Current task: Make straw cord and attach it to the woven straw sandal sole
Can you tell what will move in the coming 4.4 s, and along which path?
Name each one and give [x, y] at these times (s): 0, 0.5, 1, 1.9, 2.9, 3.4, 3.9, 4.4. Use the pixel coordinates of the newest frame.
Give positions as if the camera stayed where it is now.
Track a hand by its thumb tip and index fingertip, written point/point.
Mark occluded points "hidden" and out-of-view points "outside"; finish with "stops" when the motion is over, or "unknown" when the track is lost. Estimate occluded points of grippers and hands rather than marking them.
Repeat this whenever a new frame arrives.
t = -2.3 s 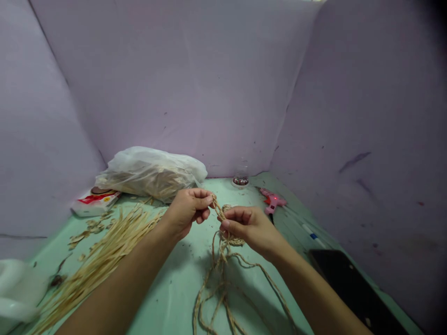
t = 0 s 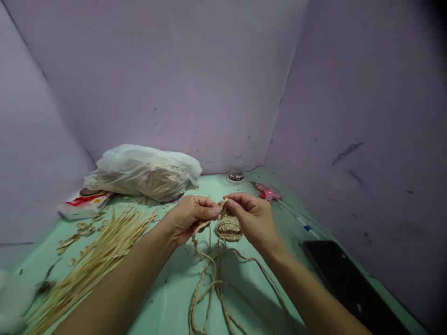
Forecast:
long twisted straw cord: [213, 262] [214, 263] [214, 262] [214, 267] [217, 280] stops
left hand: [226, 213]/[216, 217] [226, 216]/[217, 217] [229, 216]/[218, 217] [226, 224]/[219, 223] [233, 226]/[225, 230] [230, 221]/[221, 225] [223, 215]/[220, 221] [221, 202]/[219, 208]
right hand: [226, 201]/[222, 202] [225, 200]/[223, 195] [227, 199]/[226, 202] [226, 202]/[227, 203] [227, 206]/[226, 207] [231, 204]/[232, 209] [227, 218]/[222, 221] [227, 206]/[229, 209]

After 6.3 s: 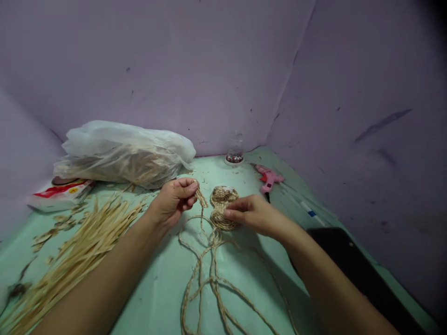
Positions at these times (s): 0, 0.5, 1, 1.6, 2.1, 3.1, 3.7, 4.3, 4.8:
long twisted straw cord: hidden [212, 276] [213, 275] [212, 279] [212, 278] [212, 278] [203, 284] [200, 279] [203, 273]
woven straw sandal: [224, 207] [221, 209] [221, 210] [218, 211] [218, 211] [218, 211] [214, 233] stops
right hand: [226, 209]/[227, 218] [223, 240]/[223, 243] [225, 244]/[221, 246] [228, 235]/[225, 244] [227, 235]/[224, 238] [226, 231]/[227, 243] [222, 211]/[215, 210] [199, 206]/[198, 216] [202, 204]/[200, 212]

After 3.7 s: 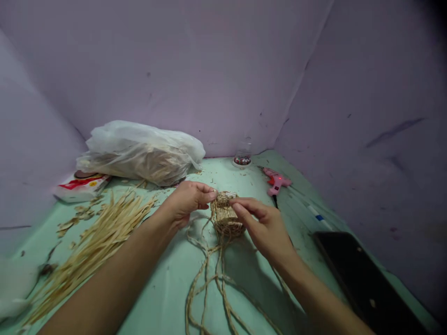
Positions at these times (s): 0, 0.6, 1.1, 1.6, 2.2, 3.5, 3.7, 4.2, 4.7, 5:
long twisted straw cord: [215, 274] [215, 260] [216, 258] [217, 260] [217, 263] [218, 267] [218, 267] [219, 269] [217, 274] [218, 276]
black-handled scissors: [153, 219] [153, 219] [153, 219] [153, 219] [153, 219] [162, 211] [162, 211] [194, 209] [204, 218] [203, 217]
left hand: [223, 197]/[215, 197] [227, 196]/[222, 198] [219, 192]/[219, 189] [230, 195]/[224, 197] [227, 195]/[219, 196] [151, 232]/[159, 219] [148, 227]/[157, 213] [191, 226]/[195, 205] [190, 236]/[203, 208] [185, 236]/[204, 213]
right hand: [232, 209]/[225, 207] [214, 201]/[211, 211] [216, 200]/[212, 208] [216, 200]/[212, 209] [213, 212]/[209, 214] [226, 202]/[224, 202] [226, 203]/[223, 203] [224, 204]/[219, 205] [218, 218]/[217, 217] [219, 219]/[217, 222]

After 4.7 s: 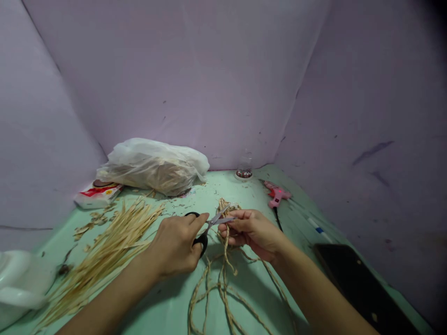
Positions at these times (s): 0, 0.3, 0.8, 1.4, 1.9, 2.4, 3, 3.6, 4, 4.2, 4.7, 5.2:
short piece of straw cord: hidden hidden [231, 230] [253, 220] [233, 224] [231, 227] [222, 226] [221, 223] [227, 219] [229, 220] [224, 222] [219, 218]
black-handled scissors: [209, 225] [208, 224] [207, 221] [182, 214] stops
left hand: [196, 241]/[208, 216] [191, 241]/[209, 220] [190, 232]/[206, 225] [178, 214]/[178, 218] [235, 210]/[234, 215] [236, 208]/[232, 211] [227, 202]/[224, 206] [226, 200]/[222, 201] [231, 207]/[227, 209] [235, 210]/[230, 212] [232, 203]/[226, 204] [229, 200]/[222, 201]
right hand: [222, 223]/[222, 223] [223, 222]/[221, 226] [227, 213]/[226, 216] [246, 209]/[248, 216] [227, 212]/[229, 222] [224, 217]/[226, 227] [222, 222]/[228, 234] [220, 226]/[226, 238] [233, 208]/[232, 219] [230, 206]/[230, 220] [227, 219]/[222, 218] [225, 221]/[220, 233]

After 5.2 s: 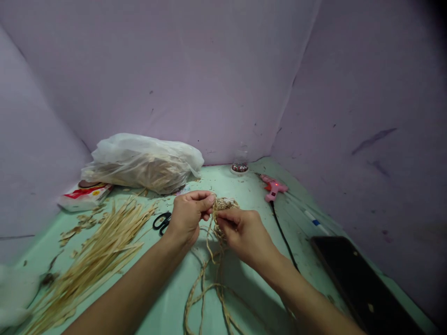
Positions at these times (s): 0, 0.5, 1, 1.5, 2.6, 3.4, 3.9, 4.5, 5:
short piece of straw cord: [212, 218] [222, 217] [220, 205] [209, 197] [202, 189] [206, 194] [219, 212] [221, 212] [224, 213]
woven straw sandal: [226, 216] [226, 216] [226, 216] [226, 216] [228, 197] [229, 205] [229, 212] stops
left hand: [223, 199]/[216, 199] [229, 206]/[225, 207] [223, 200]/[221, 202] [210, 193]/[208, 193] [201, 184]/[198, 185] [208, 190]/[204, 193] [226, 204]/[219, 208] [229, 208]/[222, 210] [230, 213]/[229, 205]
right hand: [219, 221]/[214, 233] [224, 202]/[223, 203] [238, 197]/[238, 196] [251, 188]/[250, 189] [242, 220]/[238, 223] [243, 225]/[238, 224] [223, 200]/[225, 206] [217, 211]/[226, 212] [223, 211]/[228, 212]

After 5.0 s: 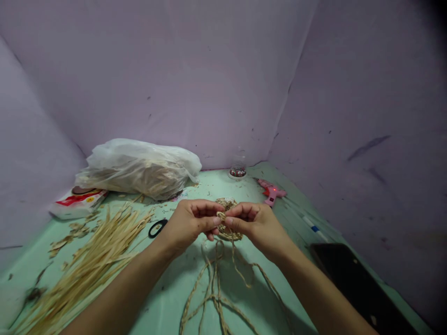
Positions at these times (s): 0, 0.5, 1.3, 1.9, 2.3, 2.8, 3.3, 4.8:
short piece of straw cord: [221, 221] [223, 224] [220, 210] [219, 210] [219, 210] stops
left hand: [228, 222]/[227, 213] [220, 218]/[225, 225] [208, 205]/[211, 211] [207, 206]/[210, 212] [207, 206]/[210, 213] [202, 204]/[207, 210] [200, 202]/[203, 209] [203, 202]/[206, 206]
right hand: [221, 221]/[226, 221] [223, 226]/[220, 219] [225, 218]/[222, 205] [231, 213]/[219, 205] [237, 221]/[221, 212] [235, 211]/[227, 213] [229, 218]/[223, 201] [230, 212]/[223, 203]

